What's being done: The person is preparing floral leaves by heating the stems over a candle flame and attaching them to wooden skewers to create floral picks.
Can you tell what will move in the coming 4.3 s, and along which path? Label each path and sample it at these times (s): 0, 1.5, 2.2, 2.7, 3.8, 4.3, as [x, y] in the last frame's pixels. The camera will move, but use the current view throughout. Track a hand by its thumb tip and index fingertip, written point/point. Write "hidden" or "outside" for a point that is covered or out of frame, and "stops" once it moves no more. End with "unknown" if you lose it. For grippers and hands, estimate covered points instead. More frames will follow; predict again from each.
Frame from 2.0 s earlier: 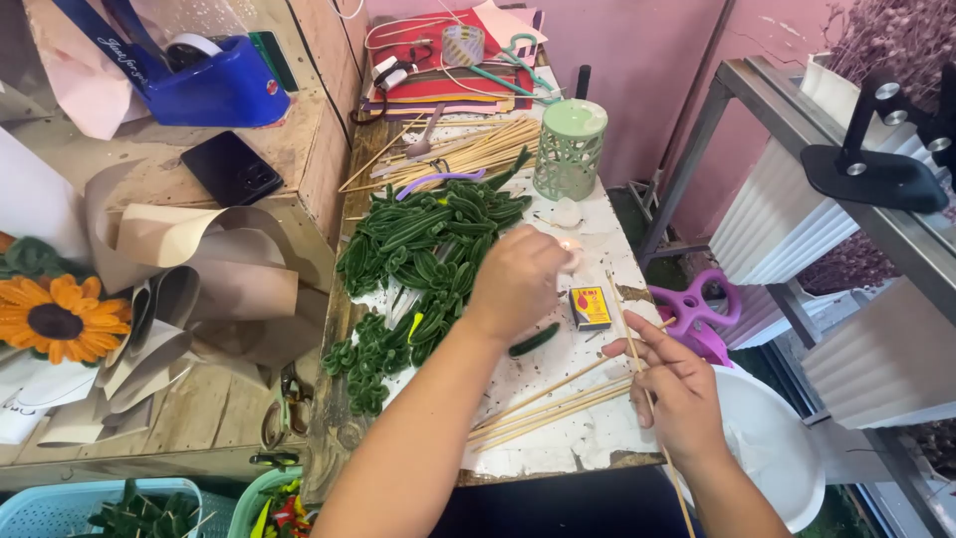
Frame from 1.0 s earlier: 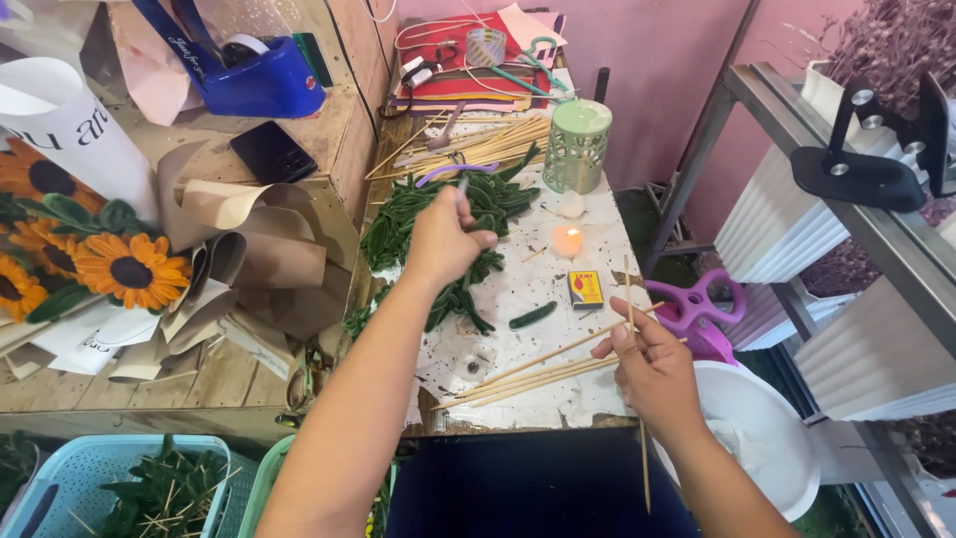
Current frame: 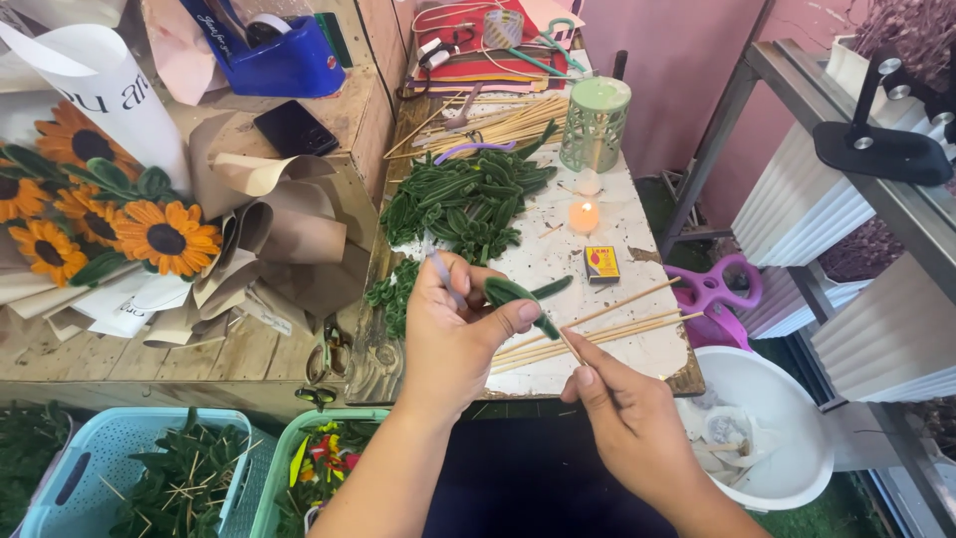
wooden skewer: [595, 383] [636, 392] [647, 398] [677, 375] [645, 341] [645, 341]
translucent hot glue stick: [445, 278] [453, 287] [502, 291] [519, 186] [569, 212] [570, 211]
small green pipe-cleaner leaf: [511, 296] [516, 325] [544, 326] [624, 251] [622, 207] [621, 207]
left hand: [533, 311]/[463, 289] [532, 341]/[472, 316] [553, 338]/[510, 306] [529, 181]/[538, 214] [566, 218]/[573, 206] [566, 218]/[573, 206]
right hand: [581, 373]/[564, 335] [557, 359]/[566, 373] [578, 368]/[581, 372] [667, 350]/[657, 336] [634, 284]/[630, 275] [633, 284]/[630, 277]

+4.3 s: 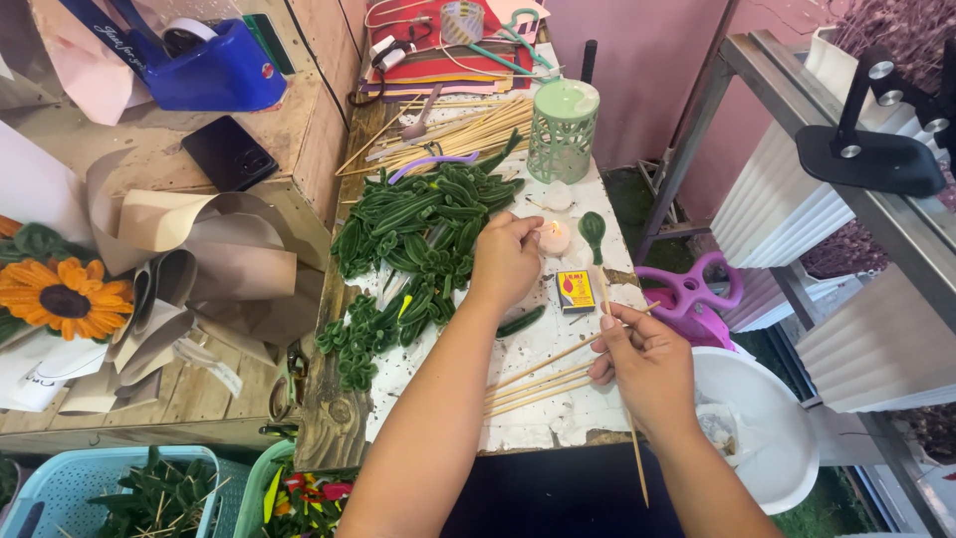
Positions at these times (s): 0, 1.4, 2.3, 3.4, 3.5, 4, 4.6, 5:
translucent hot glue stick: [538, 229] [541, 228] [540, 227] [590, 275] [591, 274] [598, 277] [601, 276] hidden
left hand: [535, 236]/[541, 223] [536, 235]/[544, 223] [534, 235]/[542, 222] [592, 279]/[604, 268] [593, 278]/[603, 269] [597, 281]/[603, 277] [607, 276]/[599, 287] [497, 188]/[516, 228]

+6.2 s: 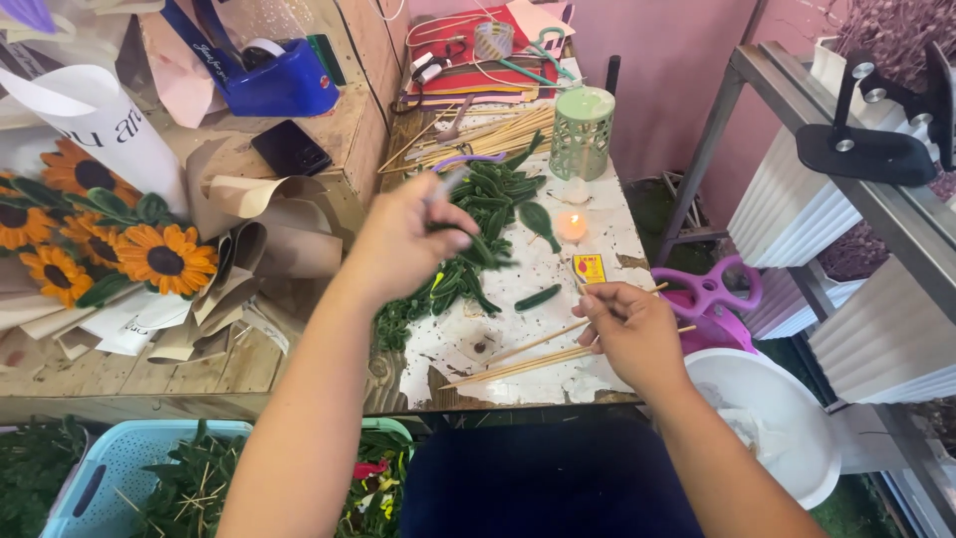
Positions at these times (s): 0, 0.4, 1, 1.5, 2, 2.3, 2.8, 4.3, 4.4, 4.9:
wooden skewer: [615, 336] [621, 354] [656, 372] [677, 369] [662, 366] [655, 372] [656, 365] [645, 362] stops
translucent hot glue stick: [450, 182] [547, 233] [575, 235] [559, 220] [556, 219] [467, 145] [556, 221] stops
small green pipe-cleaner leaf: [536, 220] [515, 248] [480, 293] [490, 313] [500, 307] [546, 271] [639, 220] [621, 222] stops
long green pipe-cleaner leaf: [475, 244] [520, 286] [539, 296] [532, 307] [540, 303] [587, 281] [663, 252] [648, 248] stops
left hand: [462, 238]/[442, 220] [521, 274]/[522, 256] [541, 276]/[538, 266] [537, 289]/[532, 263] [553, 296]/[528, 265] [462, 156]/[492, 192] [553, 223]/[543, 217] [553, 228]/[555, 230] stops
right hand: [584, 300]/[582, 292] [569, 329]/[562, 322] [551, 324]/[573, 316] [558, 334]/[581, 342] [565, 339]/[591, 342] [605, 334]/[612, 330] [646, 302]/[645, 312] [635, 293]/[638, 305] stops

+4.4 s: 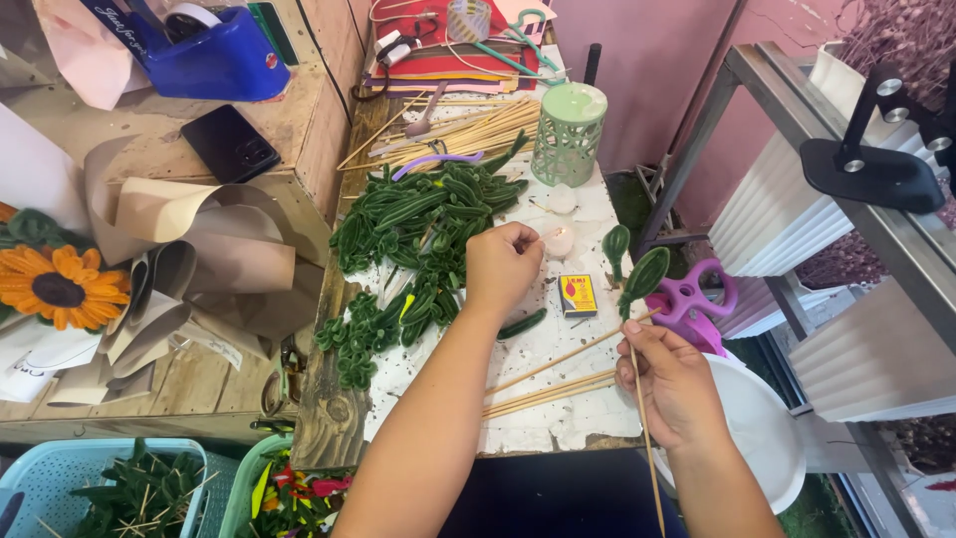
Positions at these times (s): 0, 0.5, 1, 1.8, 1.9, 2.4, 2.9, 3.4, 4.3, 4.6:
translucent hot glue stick: [542, 238] [542, 236] [543, 236] [542, 235] [541, 235] [541, 235] [600, 297] [602, 308] [601, 318] [593, 312]
left hand: [539, 245]/[540, 247] [537, 246]/[540, 248] [538, 245]/[541, 247] [538, 245]/[538, 249] [538, 245]/[538, 248] [534, 248]/[540, 248] [586, 306]/[585, 309] [588, 317]/[591, 320] [580, 317]/[593, 326] [581, 313]/[587, 315]

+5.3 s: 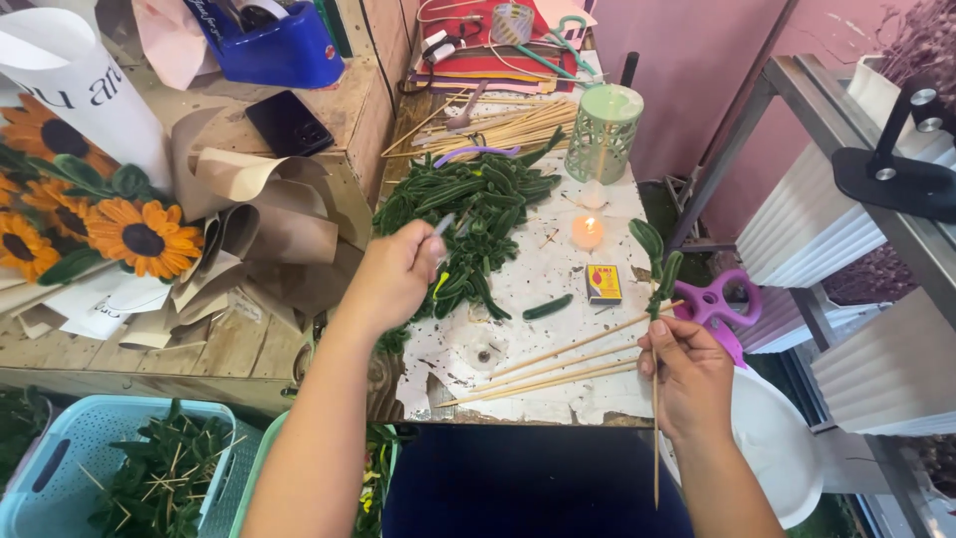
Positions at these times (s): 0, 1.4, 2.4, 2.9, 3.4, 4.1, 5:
wooden skewer: [656, 392] [586, 365] [640, 398] [648, 403] [649, 405] [687, 383] [668, 383]
translucent hot glue stick: [441, 229] [415, 272] [433, 318] [430, 327] [448, 366] [411, 301] [567, 218]
small green pipe-cleaner leaf: [647, 239] [465, 249] [479, 266] [484, 286] [509, 291] [578, 270] [654, 230]
long green pipe-cleaner leaf: [669, 275] [525, 262] [546, 282] [552, 288] [581, 297] [632, 278] [684, 262]
green pipe-cleaner leaf: hidden [473, 320] [512, 327] [521, 339] [542, 363] [595, 312] [645, 261]
left hand: [437, 244]/[435, 260] [457, 295]/[419, 308] [488, 310]/[447, 341] [491, 323]/[449, 346] [518, 374]/[467, 383] [472, 304]/[433, 307] [563, 226]/[567, 215]
right hand: [658, 321]/[656, 318] [545, 327]/[542, 317] [557, 333]/[564, 330] [564, 340]/[561, 350] [583, 353]/[591, 353] [632, 344]/[647, 320] [669, 334]/[668, 314]

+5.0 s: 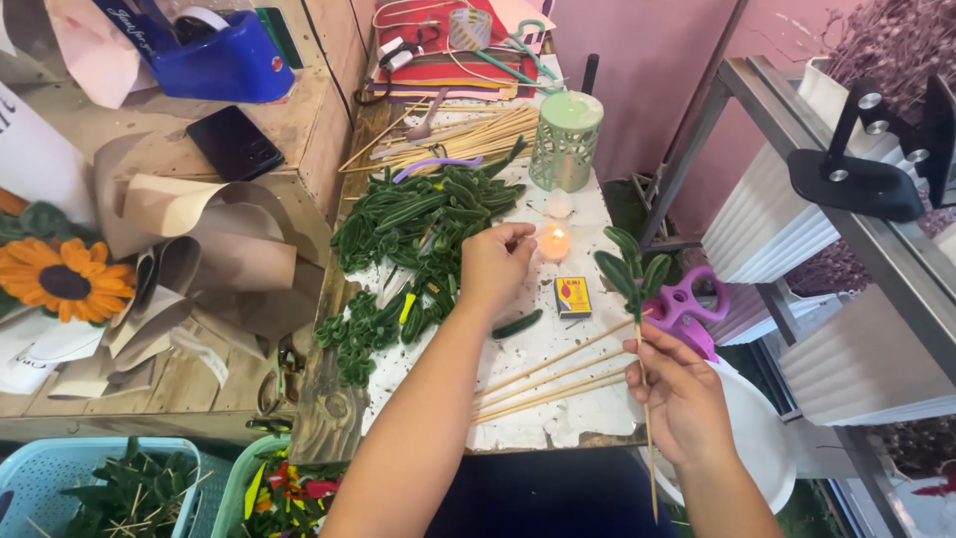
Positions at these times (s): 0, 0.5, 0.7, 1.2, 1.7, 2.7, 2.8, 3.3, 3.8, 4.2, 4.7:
wooden skewer: [645, 400] [642, 389] [642, 388] [637, 383] [642, 383] [639, 381] [639, 381] [639, 378] [639, 374] [643, 371] [642, 367]
translucent hot glue stick: [535, 233] [542, 236] [541, 235] [541, 234] [539, 234] [541, 233] [541, 233] [542, 232] [541, 223] [624, 308] [626, 310]
small green pipe-cleaner leaf: [623, 244] [629, 238] [629, 238] [625, 229] [623, 228] [624, 225] [623, 225] [625, 223] [627, 221] [638, 216] [634, 213]
long green pipe-cleaner leaf: [654, 275] [662, 271] [662, 271] [659, 262] [655, 260] [657, 255] [657, 255] [657, 255] [658, 253] [668, 250] [667, 246]
green pipe-cleaner leaf: [615, 275] [614, 272] [611, 274] [609, 264] [614, 259] [610, 258] [608, 258] [609, 256] [616, 251] stops
left hand: [531, 242]/[534, 230] [536, 242]/[540, 231] [534, 243]/[540, 232] [534, 242]/[540, 232] [532, 243]/[539, 231] [533, 243]/[541, 232] [533, 243]/[541, 231] [534, 243]/[539, 232] [528, 234]/[537, 224] [610, 308]/[623, 309] [609, 317]/[623, 317]

